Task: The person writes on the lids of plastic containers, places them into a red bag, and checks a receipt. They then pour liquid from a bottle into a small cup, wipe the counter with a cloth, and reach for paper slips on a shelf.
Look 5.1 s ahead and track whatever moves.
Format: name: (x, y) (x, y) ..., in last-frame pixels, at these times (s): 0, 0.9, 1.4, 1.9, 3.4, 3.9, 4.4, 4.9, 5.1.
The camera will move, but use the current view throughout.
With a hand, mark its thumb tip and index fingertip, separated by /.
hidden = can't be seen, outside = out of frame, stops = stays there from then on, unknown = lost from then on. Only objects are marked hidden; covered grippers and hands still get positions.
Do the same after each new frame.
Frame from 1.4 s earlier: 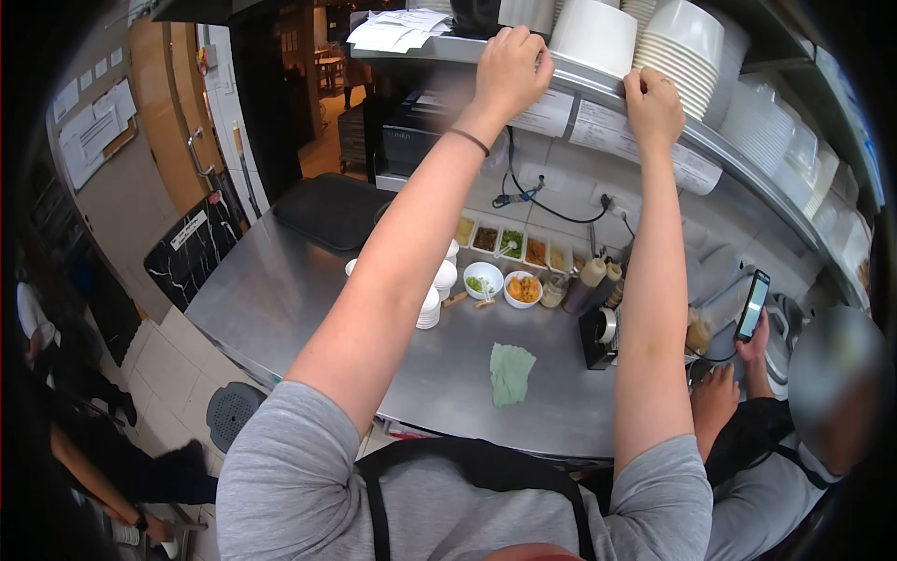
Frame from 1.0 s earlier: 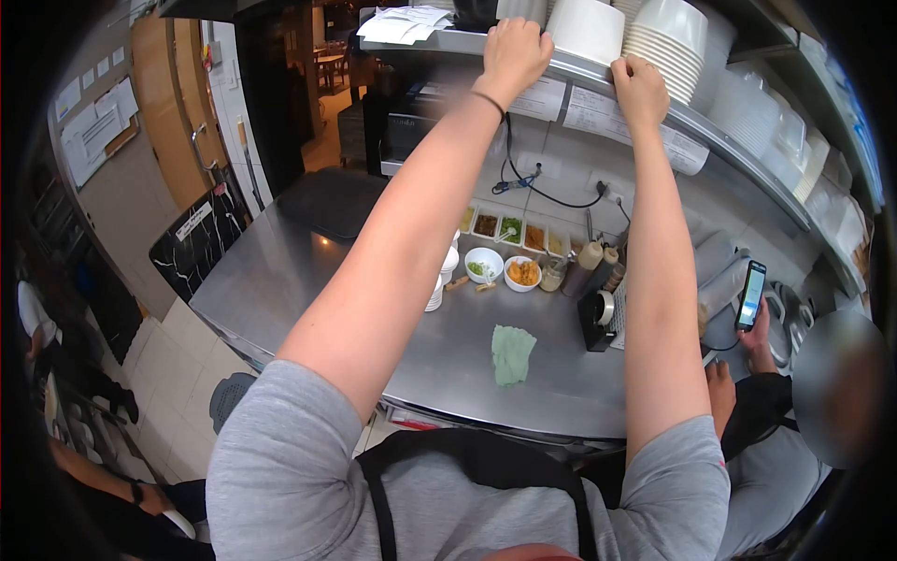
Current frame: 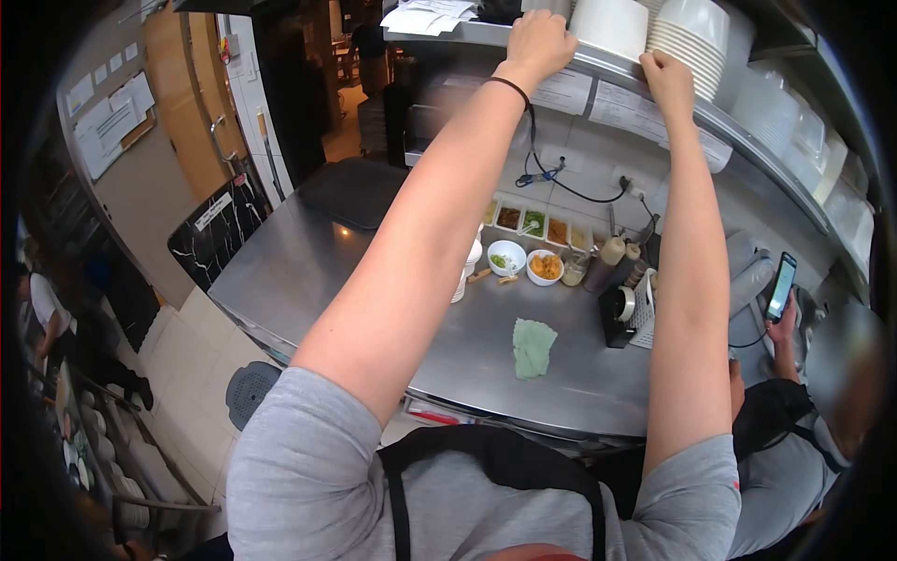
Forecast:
left hand: (568, 31)/(558, 29) (566, 158)/(570, 137) unknown

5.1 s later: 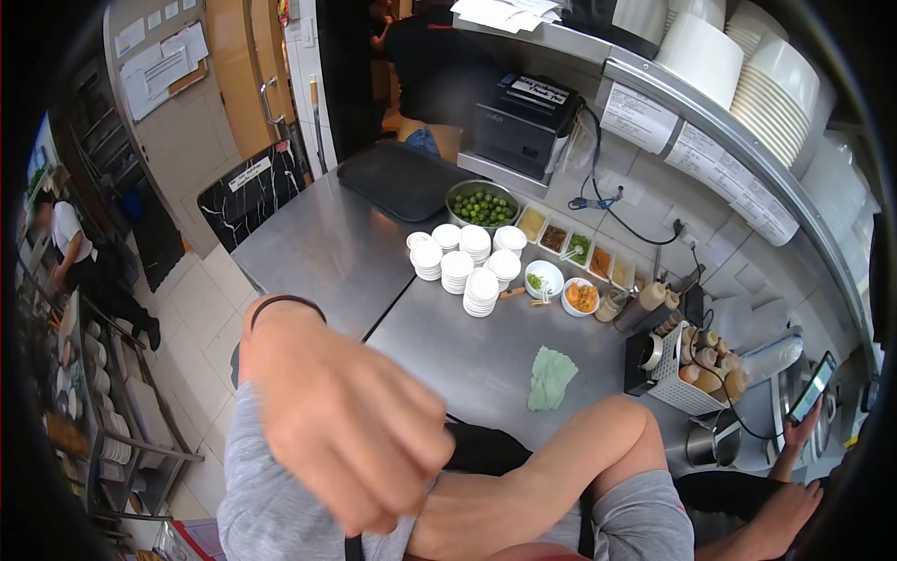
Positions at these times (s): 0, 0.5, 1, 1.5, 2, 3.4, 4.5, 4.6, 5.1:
left hand: (375, 525)/(384, 499) outside/(337, 553) outside/(334, 556) outside outside unknown
right hand: (410, 556)/(411, 540) (396, 553)/(397, 537) outside/(380, 547) outside/(446, 557) outside/(428, 556) unknown

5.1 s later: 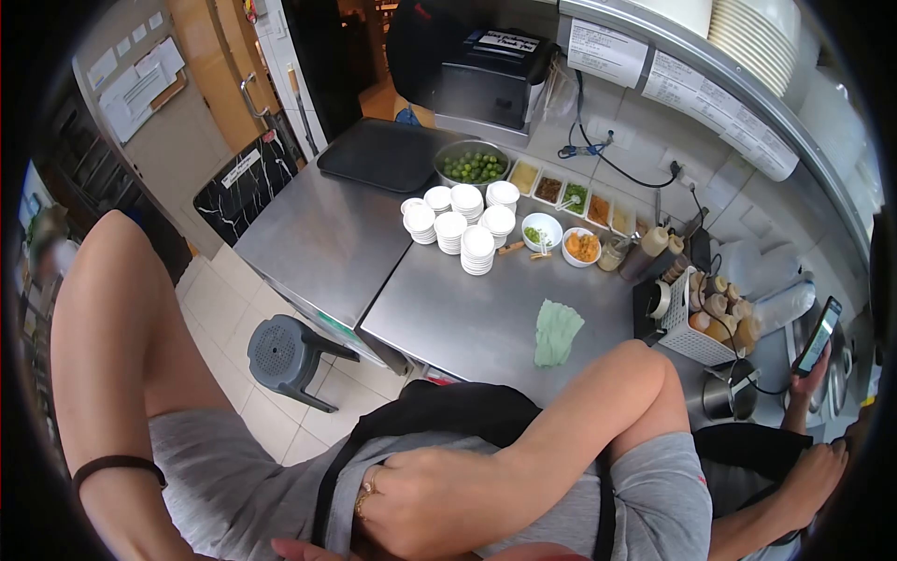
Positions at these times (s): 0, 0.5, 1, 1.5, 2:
right hand: (391, 525)/(385, 504) (390, 538)/(393, 518) (364, 534)/(366, 510) (376, 530)/(399, 519) unknown

